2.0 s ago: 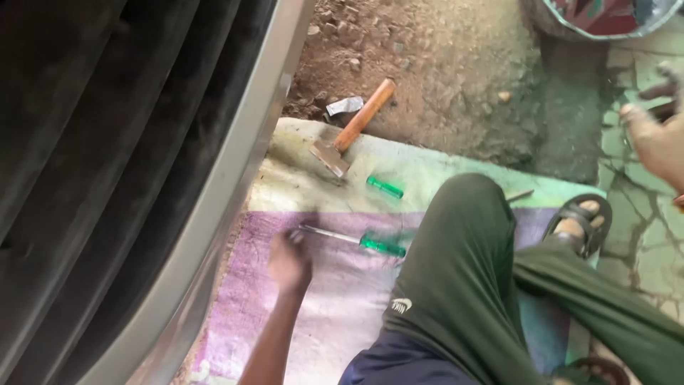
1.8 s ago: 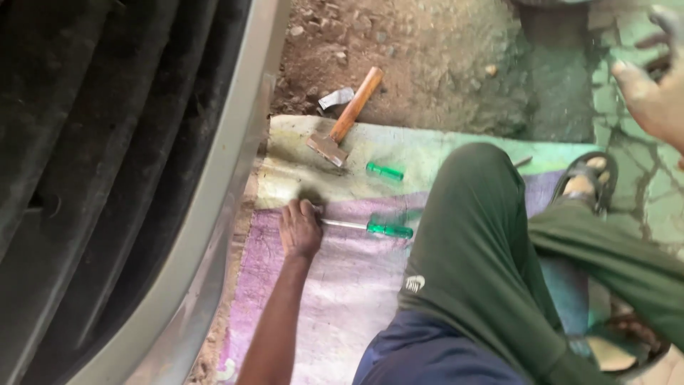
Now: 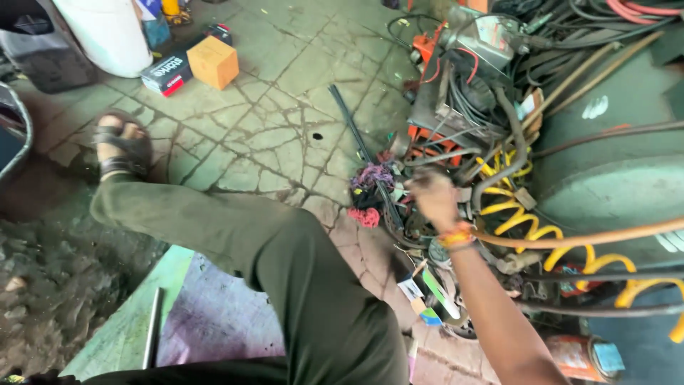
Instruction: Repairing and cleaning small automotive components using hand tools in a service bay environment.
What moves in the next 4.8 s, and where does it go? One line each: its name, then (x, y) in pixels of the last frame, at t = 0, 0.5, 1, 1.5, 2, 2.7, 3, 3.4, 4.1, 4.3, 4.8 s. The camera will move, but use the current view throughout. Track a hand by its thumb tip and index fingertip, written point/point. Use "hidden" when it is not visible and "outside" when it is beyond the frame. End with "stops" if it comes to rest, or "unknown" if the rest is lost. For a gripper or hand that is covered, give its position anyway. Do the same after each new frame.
long green-handled screwdriver: outside outside outside outside outside outside outside outside outside outside (272, 373)
red rag: (364, 217) (366, 223) (306, 195) (162, 348) (107, 372) stops
right hand: (412, 181)/(415, 173) (371, 204)/(373, 199) (304, 148)/(305, 161) (101, 310)/(115, 313) (133, 311)/(117, 288) outside outside outside outside/(250, 383) outside/(245, 383) outside/(260, 380)

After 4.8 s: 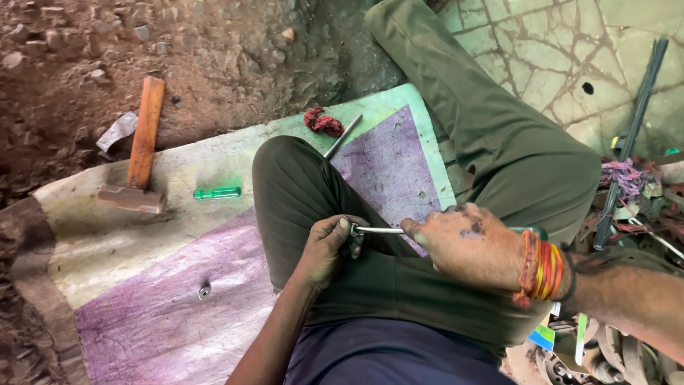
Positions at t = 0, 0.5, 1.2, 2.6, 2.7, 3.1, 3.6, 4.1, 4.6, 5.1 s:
long green-handled screwdriver: (449, 232) (426, 238) (432, 241) (393, 257) (393, 260) (406, 257) (384, 265) (406, 258) (429, 240) (438, 268)
small metal drain plug: (355, 230) (357, 222) (362, 228) (344, 226) (344, 226) (348, 224) (344, 218) (348, 221) (365, 229) (357, 223)
left hand: (350, 218)/(368, 225) (355, 224)/(367, 209) (355, 222)/(373, 221) (335, 216)/(353, 220) (334, 216)/(353, 220) (339, 215)/(359, 216) (333, 212)/(352, 211) (341, 220)/(355, 212) (361, 231)/(369, 210) (351, 219)/(362, 214)
right hand: (440, 251)/(410, 228) (444, 258)/(409, 227) (423, 249)/(405, 238) (386, 260)/(378, 249) (385, 263)/(377, 253) (394, 257)/(389, 248) (375, 265)/(362, 256) (391, 259)/(388, 245) (426, 243)/(411, 227) (406, 252)/(397, 248)

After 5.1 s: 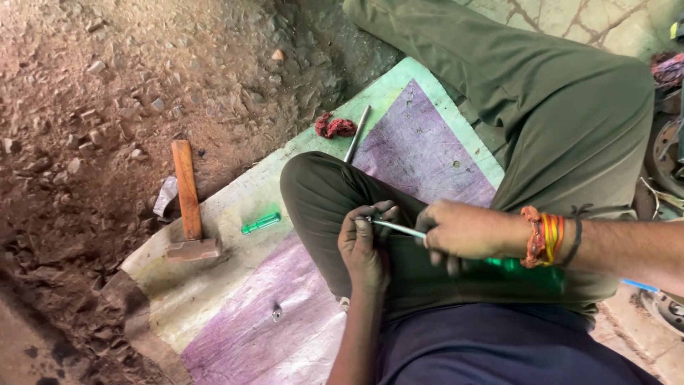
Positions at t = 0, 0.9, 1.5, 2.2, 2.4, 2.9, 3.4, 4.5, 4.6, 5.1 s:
long green-handled screwdriver: (460, 247) (459, 254) (482, 254) (484, 208) (494, 215) (484, 225) (483, 229) (472, 213) (472, 211) (458, 219)
small metal drain plug: (369, 220) (371, 221) (381, 225) (373, 221) (377, 224) (377, 213) (377, 213) (386, 213) (386, 214) (383, 221)
left hand: (360, 218)/(373, 210) (355, 223)/(367, 206) (367, 223)/(377, 210) (358, 219)/(367, 203) (362, 220)/(373, 210) (355, 211)/(374, 199) (364, 215)/(370, 203) (372, 209)/(384, 203) stops
right hand: (423, 238)/(414, 235) (431, 249)/(411, 236) (428, 242)/(415, 235) (442, 233)/(426, 220) (442, 227)/(426, 215) (438, 235)/(409, 209) (435, 240)/(407, 209) (410, 233)/(420, 225) (413, 228)/(417, 221) (411, 231)/(399, 222)

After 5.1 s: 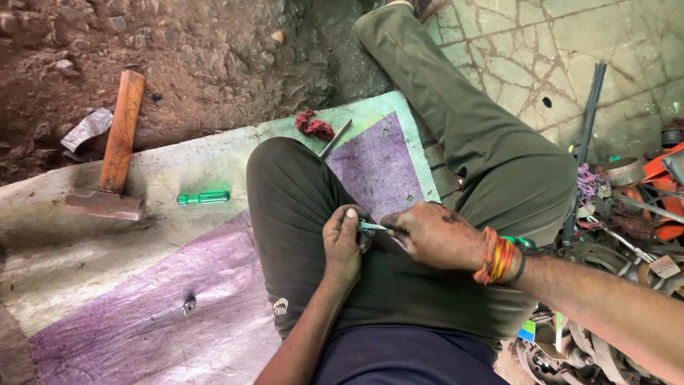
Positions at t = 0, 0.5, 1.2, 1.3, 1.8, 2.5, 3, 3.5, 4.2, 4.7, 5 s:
long green-handled screwdriver: (444, 235) (423, 236) (444, 225) (444, 226) (415, 231) (440, 237) (463, 233) (453, 232) (447, 203) (425, 210) (417, 211)
small metal drain plug: (363, 226) (365, 222) (356, 219) (357, 220) (362, 218) (354, 213) (355, 216) (357, 217) (348, 221) stops
left hand: (353, 210)/(367, 216) (350, 214)/(373, 212) (345, 208)/(362, 215) (344, 209)/(363, 214) (351, 207)/(368, 213) (340, 203)/(358, 206) (341, 204)/(362, 210) (344, 206)/(360, 211) (339, 208)/(355, 215) stops
right hand: (399, 238)/(385, 228) (396, 233)/(395, 230) (404, 234)/(387, 213) (405, 230)/(386, 213) (394, 235)/(383, 229) (390, 238)/(381, 209) (417, 222)/(420, 213) (403, 235)/(399, 224) (415, 210)/(408, 206) (404, 208)/(402, 212) (395, 207)/(390, 214)

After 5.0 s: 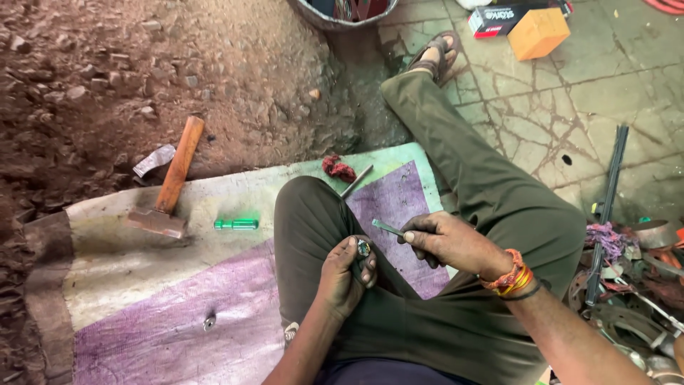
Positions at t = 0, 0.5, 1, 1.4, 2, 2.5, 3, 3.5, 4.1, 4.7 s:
long green-handled screwdriver: (427, 243) (444, 244) (471, 236) (510, 257) (584, 271) (512, 234) (455, 205) (385, 215) (363, 208) (325, 196)
small metal drain plug: (362, 248) (359, 216) (369, 198) (399, 179) (446, 157) hidden hidden hidden hidden hidden
small white plastic packet: (154, 160) (154, 160) (154, 160) (154, 160) (154, 160) (154, 160) (154, 160) (223, 184) (293, 208) (332, 243)
left hand: (351, 237)/(366, 243) (346, 210)/(359, 208) (362, 188)/(374, 199) (395, 176)/(403, 175) (457, 162)/(458, 159) (457, 200)/(461, 191) (134, 175)/(131, 163) (108, 113)/(113, 123) (307, 200)/(305, 198) (337, 215)/(329, 218)
right hand: (406, 238)/(403, 245) (420, 214)/(413, 220) (474, 196)/(459, 199) (533, 218)/(511, 215) (628, 248)/(603, 239) (551, 181)/(535, 180) (472, 169)/(449, 169) (375, 179)/(367, 180) (327, 198)/(319, 180) (342, 198)/(344, 186)

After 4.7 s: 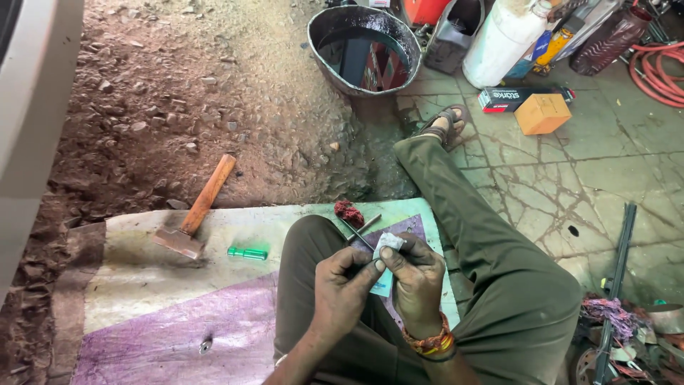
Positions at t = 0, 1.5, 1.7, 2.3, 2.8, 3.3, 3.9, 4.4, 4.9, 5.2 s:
small white plastic packet: (385, 264) (390, 293) (391, 305) (392, 300) (387, 294) (381, 298) (376, 303) (379, 308) stops
left hand: (380, 264)/(374, 266) (390, 278)/(386, 269) (387, 282)/(385, 277) (389, 280)/(389, 272) (388, 283)/(387, 280) (385, 292)/(384, 296) (386, 293)/(390, 297) (391, 299)/(396, 302) (392, 303)/(397, 305) (387, 305)/(388, 308)
right hand: (385, 250)/(386, 241) (399, 273)/(403, 270) (396, 280)/(399, 278) (402, 275)/(400, 276) (399, 273)/(398, 270) (398, 277)/(396, 277) (391, 285)/(387, 283) (399, 284)/(394, 281) (402, 282)/(396, 281) (425, 260)/(417, 257)

